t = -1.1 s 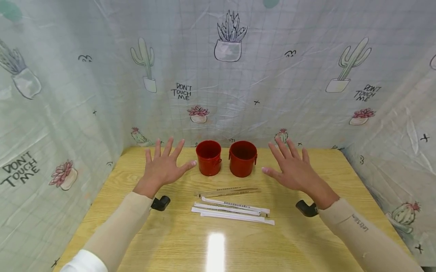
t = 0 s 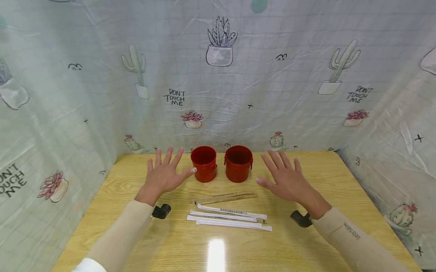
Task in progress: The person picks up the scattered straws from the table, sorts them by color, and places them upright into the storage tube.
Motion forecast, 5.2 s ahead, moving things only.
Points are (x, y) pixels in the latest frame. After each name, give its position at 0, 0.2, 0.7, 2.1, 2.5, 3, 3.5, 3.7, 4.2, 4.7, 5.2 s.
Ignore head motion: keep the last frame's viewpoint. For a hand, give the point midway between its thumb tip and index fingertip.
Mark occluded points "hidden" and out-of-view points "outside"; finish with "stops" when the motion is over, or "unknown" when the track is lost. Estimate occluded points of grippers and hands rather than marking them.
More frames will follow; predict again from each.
left hand: (186, 159) (187, 159) (188, 161) (191, 155) (194, 152) (198, 154) stops
right hand: (259, 168) (259, 169) (257, 172) (256, 183) (253, 184) (249, 185) (247, 183) (247, 183) (248, 184) (246, 185) (243, 189)

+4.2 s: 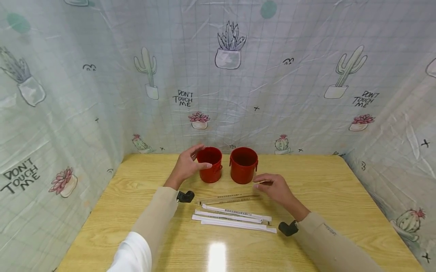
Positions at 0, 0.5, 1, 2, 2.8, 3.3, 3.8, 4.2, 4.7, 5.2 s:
brown paper-wrapped straw: (227, 196) (227, 196) (227, 196) (227, 196) (227, 196) (227, 196) (226, 195) (227, 195) (226, 190) (222, 178)
right hand: (253, 185) (251, 186) (247, 190) (244, 194) (244, 195) (245, 196) (246, 195) (252, 192) (256, 187) (251, 178)

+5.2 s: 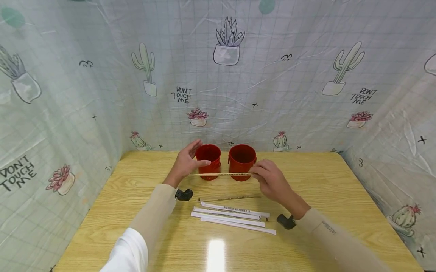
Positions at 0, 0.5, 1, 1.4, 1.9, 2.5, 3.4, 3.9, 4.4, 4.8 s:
brown paper-wrapped straw: (221, 175) (217, 151) (209, 141) (205, 133) (199, 135) (194, 156) stops
right hand: (250, 175) (233, 168) (218, 158) (210, 152) (205, 154) (219, 166) (247, 189) (247, 194) stops

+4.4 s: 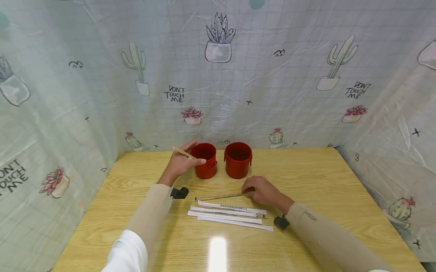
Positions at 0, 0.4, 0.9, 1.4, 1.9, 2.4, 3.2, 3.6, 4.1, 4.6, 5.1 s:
brown paper-wrapped straw: (225, 196) (225, 197) (222, 190) (219, 179) (207, 171) (200, 162) (197, 148) (192, 145) (191, 144) (189, 144) (190, 155)
right hand: (242, 195) (244, 196) (247, 191) (240, 180) (230, 171) (218, 164) (206, 154) (201, 153) stops

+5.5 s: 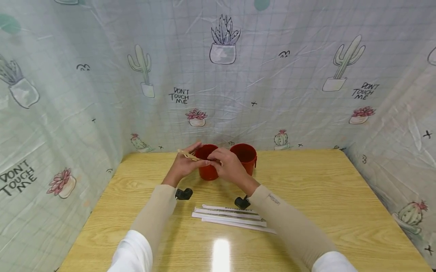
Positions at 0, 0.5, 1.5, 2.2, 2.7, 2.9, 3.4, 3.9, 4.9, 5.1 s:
brown paper-wrapped straw: (231, 215) (231, 215) (231, 215) (231, 215) (231, 215) (231, 215) (231, 215) (231, 215) (230, 219) (228, 224)
right hand: (207, 162) (214, 173) (243, 198) (255, 206) (256, 209) (257, 212) (257, 215) (256, 215) stops

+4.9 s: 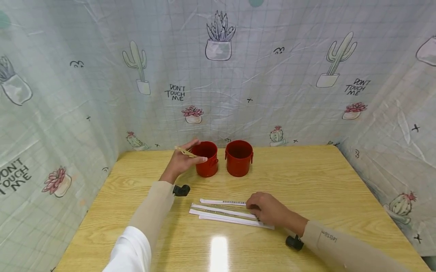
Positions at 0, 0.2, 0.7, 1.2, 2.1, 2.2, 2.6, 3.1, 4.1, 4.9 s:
brown paper-wrapped straw: (226, 207) (225, 213) (223, 203) (218, 183) (212, 150) (209, 148) (205, 136) (200, 140) (193, 148) (193, 148)
white paper-wrapped straw: (224, 211) (223, 216) (221, 220) stops
right hand: (248, 212) (250, 212) (252, 206) (241, 184) (217, 160) (214, 157) (206, 148) (203, 152) (211, 167) (247, 212)

